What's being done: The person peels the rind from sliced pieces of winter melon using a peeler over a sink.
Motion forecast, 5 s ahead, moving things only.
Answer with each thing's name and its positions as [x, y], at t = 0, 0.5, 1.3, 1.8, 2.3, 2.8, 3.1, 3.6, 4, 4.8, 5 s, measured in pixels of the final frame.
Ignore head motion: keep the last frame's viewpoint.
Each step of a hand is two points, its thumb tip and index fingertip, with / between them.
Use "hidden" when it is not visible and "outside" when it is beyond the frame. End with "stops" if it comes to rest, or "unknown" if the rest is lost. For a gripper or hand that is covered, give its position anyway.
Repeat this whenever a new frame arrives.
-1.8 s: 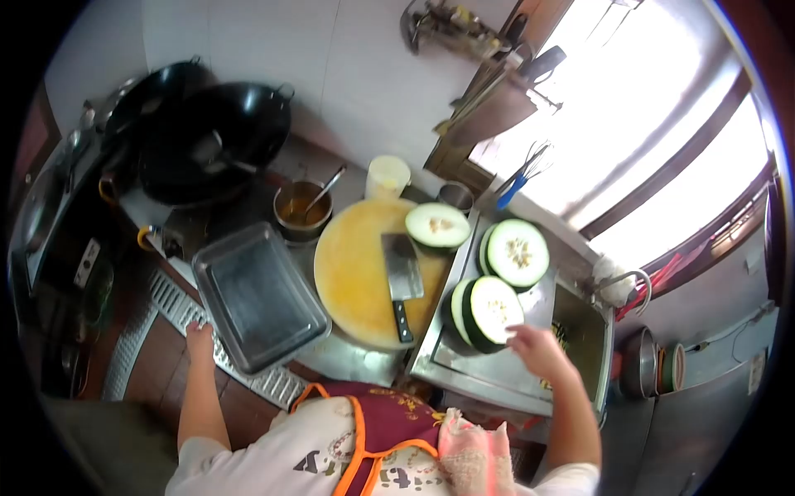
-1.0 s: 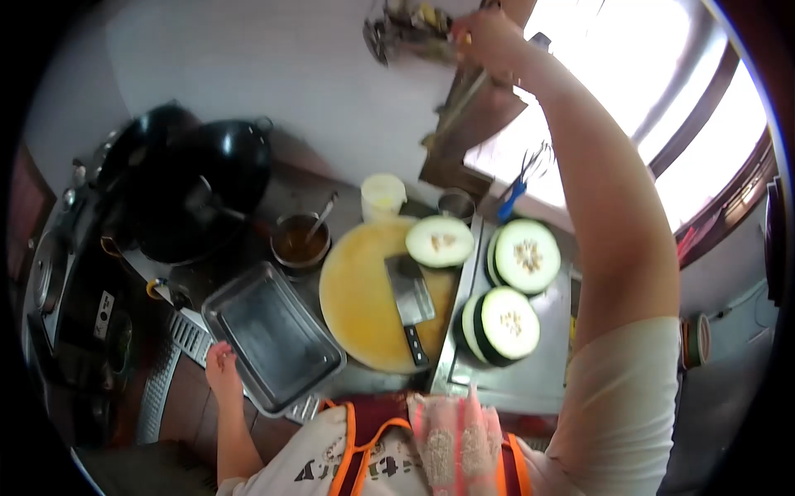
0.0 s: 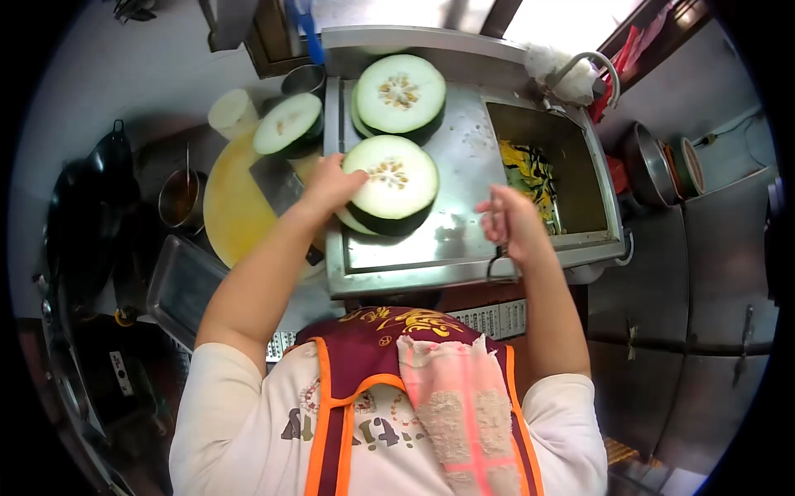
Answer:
thick round winter melon slice: [390, 182] [406, 180] [483, 203] [546, 186] [546, 206] [544, 199] [544, 196] [551, 199] [551, 196] [545, 207] [543, 200]
metal Y-shaped peeler: [502, 257] [465, 221] [531, 237] [567, 168] [570, 178] [583, 170] [582, 170] [567, 182] [567, 178] [541, 194] [550, 182]
left hand: [360, 174]/[338, 156] [381, 171]/[343, 161] [490, 212]/[467, 176] [550, 209]/[537, 182] [549, 222]/[541, 211] [545, 224]/[536, 210] [547, 222]/[537, 208] [563, 217]/[549, 209] [558, 217]/[542, 208] [548, 229]/[536, 212] [549, 224]/[534, 208]
right hand: [491, 185]/[484, 190] [437, 184]/[438, 191] [508, 220]/[501, 199] [568, 145]/[566, 147] [584, 142]/[573, 142] [585, 147]/[579, 151] [584, 140]/[572, 140] [570, 157]/[573, 148] [571, 159]/[569, 151] [537, 174]/[539, 175] [550, 165]/[547, 165]

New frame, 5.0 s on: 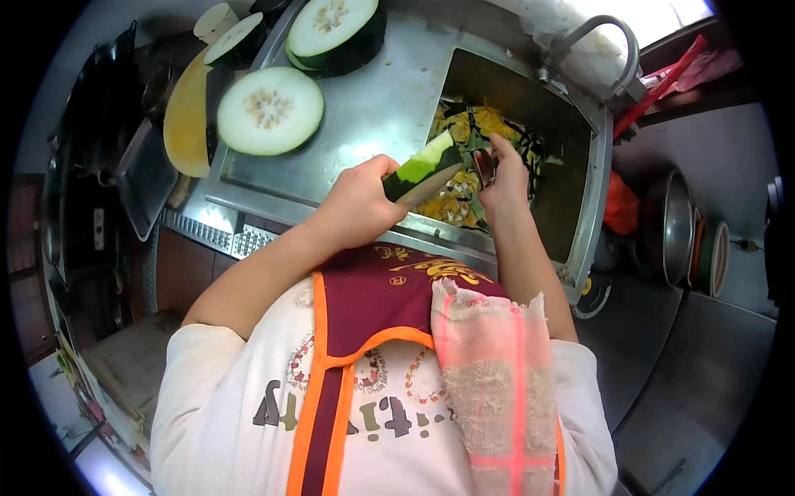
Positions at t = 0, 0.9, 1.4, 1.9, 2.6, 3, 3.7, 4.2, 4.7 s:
thick round winter melon slice: [422, 171] [408, 169] [404, 179] [392, 196] [374, 181] [374, 179] [400, 194] [391, 170] [368, 197]
metal Y-shaped peeler: [484, 164] [434, 148] [475, 167] [458, 192] [469, 166] [455, 136] [450, 182] [456, 153] [376, 180]
left hand: [405, 205]/[398, 176] [403, 202]/[394, 172] [386, 219]/[384, 188] [372, 231]/[372, 201] [354, 222]/[348, 182] [355, 222]/[349, 183] [376, 179]/[360, 135] [382, 209]/[367, 156] [383, 236]/[355, 183]
right hand: [489, 139]/[492, 142] [445, 106]/[466, 102] [481, 142]/[481, 143] [463, 157]/[464, 161] [473, 141]/[473, 143] [451, 133]/[454, 134] [451, 143]/[448, 147] [468, 117]/[479, 116] [371, 130]/[405, 109]

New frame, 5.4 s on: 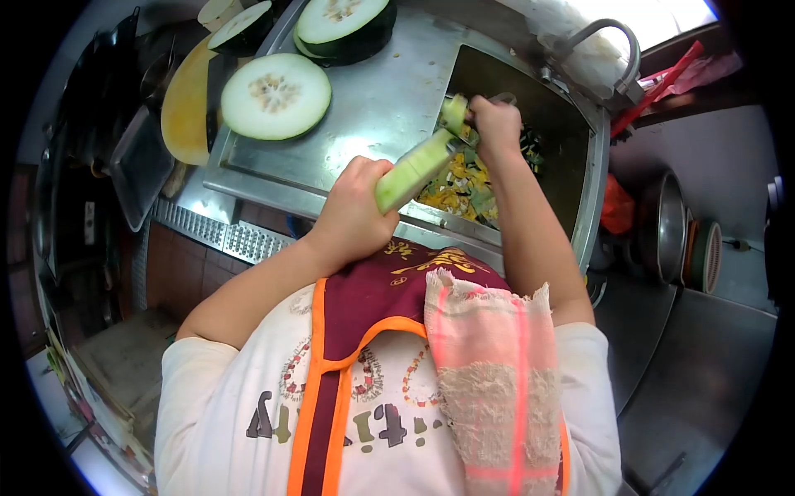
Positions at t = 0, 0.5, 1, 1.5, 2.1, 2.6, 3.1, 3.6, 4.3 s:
thick round winter melon slice: [414, 172] [416, 166] [425, 166] [420, 164] [405, 162] [416, 174] [418, 180] [411, 166] [399, 156]
metal Y-shaped peeler: [470, 117] [466, 133] [444, 138] [488, 140] [426, 135] [487, 161] [480, 184] [484, 159] [487, 175]
left hand: [388, 206]/[390, 169] [390, 198]/[395, 154] [409, 185]/[411, 149] [387, 178]/[388, 154] [391, 182]/[390, 152] [387, 195]/[384, 176] [389, 198]/[385, 178] [386, 186]/[378, 164] [376, 178]/[362, 158]
right hand: [473, 114]/[475, 116] [466, 104]/[474, 103] [451, 101]/[460, 101] [491, 117]/[486, 120] [434, 97]/[453, 92] [485, 138]/[484, 138] [487, 160]/[487, 160] [479, 153]/[482, 151] [490, 155]/[490, 150]

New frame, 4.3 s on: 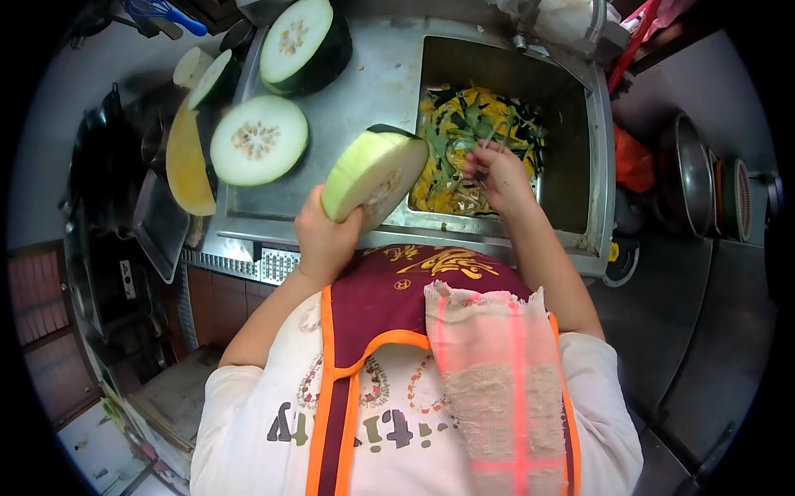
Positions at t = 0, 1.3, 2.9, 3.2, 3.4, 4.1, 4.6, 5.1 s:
thick round winter melon slice: [374, 176] [398, 206] [400, 177] [410, 185] [418, 192] [419, 205] [404, 195] [385, 185]
metal Y-shaped peeler: [478, 167] [428, 155] [425, 153] [474, 176] [472, 139] [437, 164] [437, 158] [462, 148]
left hand: [356, 204]/[339, 187] [377, 221]/[375, 192] [392, 199]/[380, 159] [381, 207]/[373, 171] [390, 218]/[382, 182] [397, 221]/[392, 190] [387, 215]/[376, 189] [363, 210]/[342, 187]
right hand: [475, 147]/[476, 140] [417, 120]/[427, 120] [421, 117]/[437, 114] [481, 138]/[484, 140] [463, 116]/[464, 117] [429, 137]/[438, 142] [437, 125]/[444, 124] [461, 123]/[462, 128]

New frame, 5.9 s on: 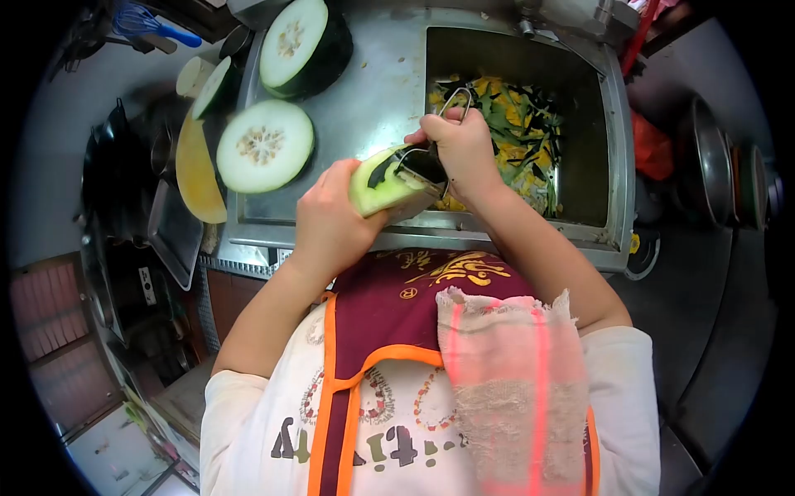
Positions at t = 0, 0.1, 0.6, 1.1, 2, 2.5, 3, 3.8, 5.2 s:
thick round winter melon slice: [394, 184] [399, 187] [413, 198] [409, 196] [413, 195] [409, 197] [409, 196] [396, 192] [415, 199]
metal Y-shaped peeler: [432, 146] [463, 152] [427, 157] [424, 171] [493, 148] [423, 170] [491, 184] [438, 149] [459, 143]
left hand: [379, 207]/[362, 167] [377, 209]/[358, 173] [406, 221]/[382, 179] [412, 219]/[390, 175] [390, 224]/[363, 194] [401, 220]/[386, 159] [391, 226]/[370, 183] [385, 228]/[362, 183] [398, 234]/[384, 194]
right hand: [428, 117]/[435, 117] [460, 130]/[463, 132] [419, 126]/[453, 114] [417, 131]/[455, 118] [483, 119]/[487, 121] [410, 140]/[440, 120] [491, 157]/[493, 158] [432, 121]/[443, 115] [464, 123]/[484, 117]

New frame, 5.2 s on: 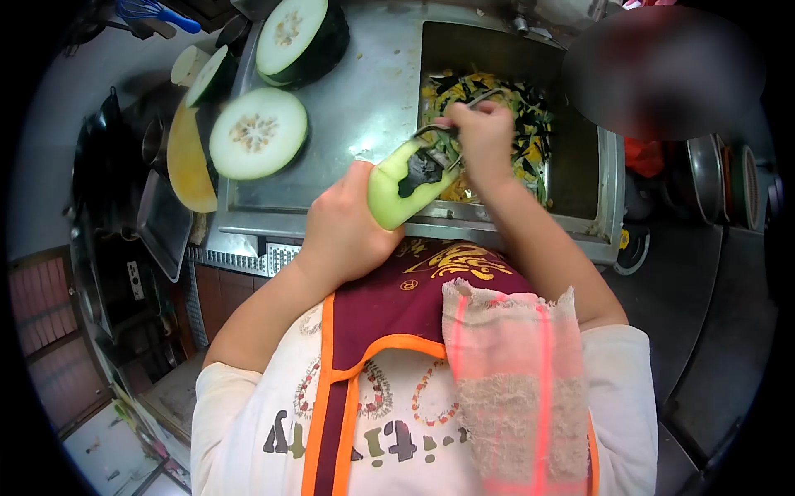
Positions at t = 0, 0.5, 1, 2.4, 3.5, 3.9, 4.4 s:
thick round winter melon slice: [410, 181] [400, 170] [422, 176] [402, 189] [393, 174] [412, 184] [407, 194]
metal Y-shaped peeler: [452, 131] [426, 145] [456, 138] [411, 149] [414, 148] [479, 133] [419, 158]
left hand: [392, 216]/[379, 176] [397, 203]/[374, 169] [408, 210]/[389, 172] [398, 218]/[376, 157] [396, 207]/[363, 150] [397, 215]/[377, 165] [417, 219]/[383, 165]
right hand: [458, 112]/[478, 107] [423, 112]/[438, 102] [452, 106]/[457, 108] [407, 115]/[436, 105] [415, 114]/[434, 100] [478, 114]/[479, 113] [413, 124]/[446, 111]

